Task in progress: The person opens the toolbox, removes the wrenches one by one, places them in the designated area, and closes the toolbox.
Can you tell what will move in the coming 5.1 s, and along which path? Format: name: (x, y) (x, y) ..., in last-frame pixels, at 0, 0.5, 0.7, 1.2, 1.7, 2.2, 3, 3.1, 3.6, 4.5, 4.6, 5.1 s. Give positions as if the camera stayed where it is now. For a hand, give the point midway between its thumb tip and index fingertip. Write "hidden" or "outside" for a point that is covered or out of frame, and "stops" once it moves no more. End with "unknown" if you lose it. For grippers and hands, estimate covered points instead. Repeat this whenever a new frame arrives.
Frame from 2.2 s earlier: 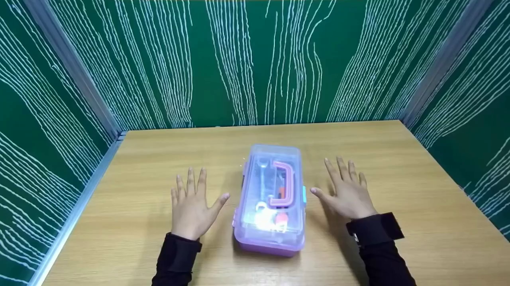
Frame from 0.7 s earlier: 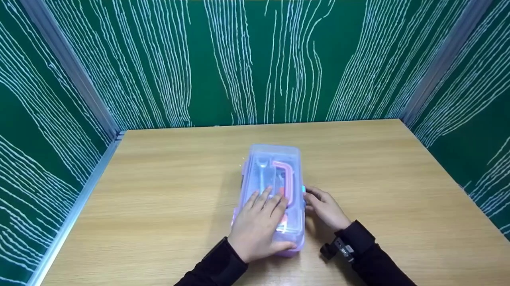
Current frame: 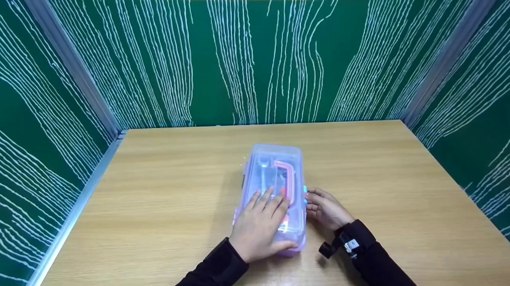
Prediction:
right hand: (313, 192) (313, 192) (313, 192) (314, 188) (314, 192) (320, 189) (325, 201) (324, 202) (320, 205) (311, 209) (309, 209) (317, 195)

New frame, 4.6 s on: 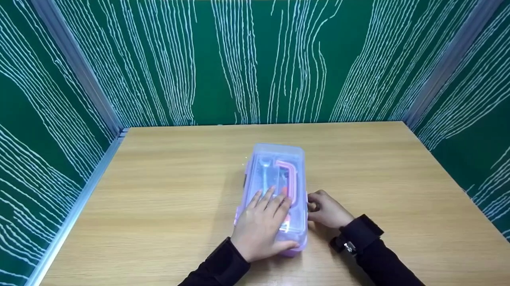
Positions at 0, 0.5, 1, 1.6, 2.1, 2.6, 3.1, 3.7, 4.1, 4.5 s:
purple toolbox with clear lid: (273, 199) (274, 198) (274, 198) (273, 198) (271, 196) (268, 196) (266, 197) (256, 195) (250, 194) (244, 194)
left hand: (305, 219) (305, 220) (314, 226) (316, 229) (311, 220) (297, 211) (267, 195) (224, 185) (202, 186) (185, 190)
right hand: (311, 209) (320, 195) (317, 184) (315, 185) (314, 187) (314, 188) (314, 188) (310, 190) stops

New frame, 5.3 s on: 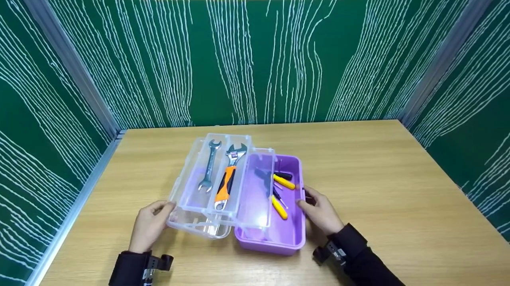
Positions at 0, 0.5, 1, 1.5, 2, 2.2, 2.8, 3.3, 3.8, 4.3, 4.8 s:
silver open-ended wrench: (210, 166) (210, 166) (210, 166) (210, 166) (210, 166) (210, 166) (210, 166) (205, 160) (206, 156) (207, 156) (201, 158)
left hand: (185, 201) (185, 210) (186, 219) (184, 218) (170, 183) (177, 169) (215, 160) (213, 170) (213, 166) (213, 165) (209, 164)

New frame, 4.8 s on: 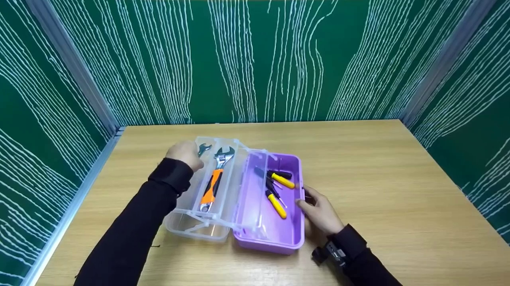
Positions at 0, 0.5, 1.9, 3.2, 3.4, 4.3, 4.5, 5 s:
silver open-ended wrench: (199, 153) (196, 154) (244, 156) (282, 185) (292, 186) (338, 171) (340, 171) (339, 181)
left hand: (209, 162) (203, 157) (251, 169) (287, 195) (274, 191) (192, 174) (191, 175) (191, 179)
right hand: (307, 190) (307, 190) (304, 175) (287, 193) (299, 188) (345, 172) (348, 171) (348, 180)

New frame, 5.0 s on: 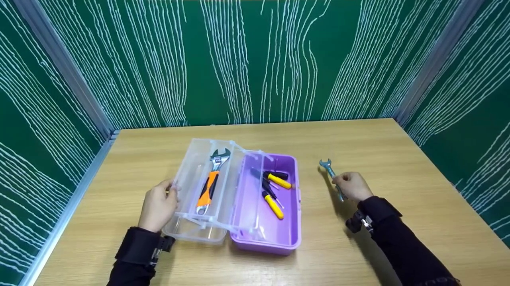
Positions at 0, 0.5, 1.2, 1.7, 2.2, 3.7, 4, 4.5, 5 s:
silver open-ended wrench: (335, 180) (334, 184) (332, 187) (331, 188) stops
right hand: (344, 179) (345, 186) (343, 190) (342, 195) (343, 196) (319, 175) (306, 184) (303, 188) (303, 190)

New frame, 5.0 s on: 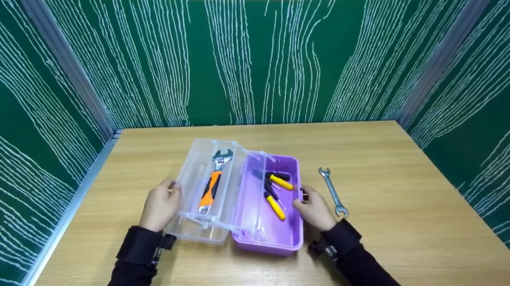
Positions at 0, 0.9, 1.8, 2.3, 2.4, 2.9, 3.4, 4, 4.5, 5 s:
orange-handled adjustable wrench: (214, 181) (214, 181) (217, 173) (217, 173) (217, 172) (215, 169) (213, 165) (210, 164) (225, 160) (268, 181)
left hand: (190, 180) (235, 166) (229, 181) (227, 181) (227, 181) (228, 178) (226, 167) (224, 162) (237, 157) (276, 182)
right hand: (305, 191) (305, 192) (304, 192) (304, 192) (304, 192) (304, 192) (304, 191) (304, 191) (312, 174) (290, 181)

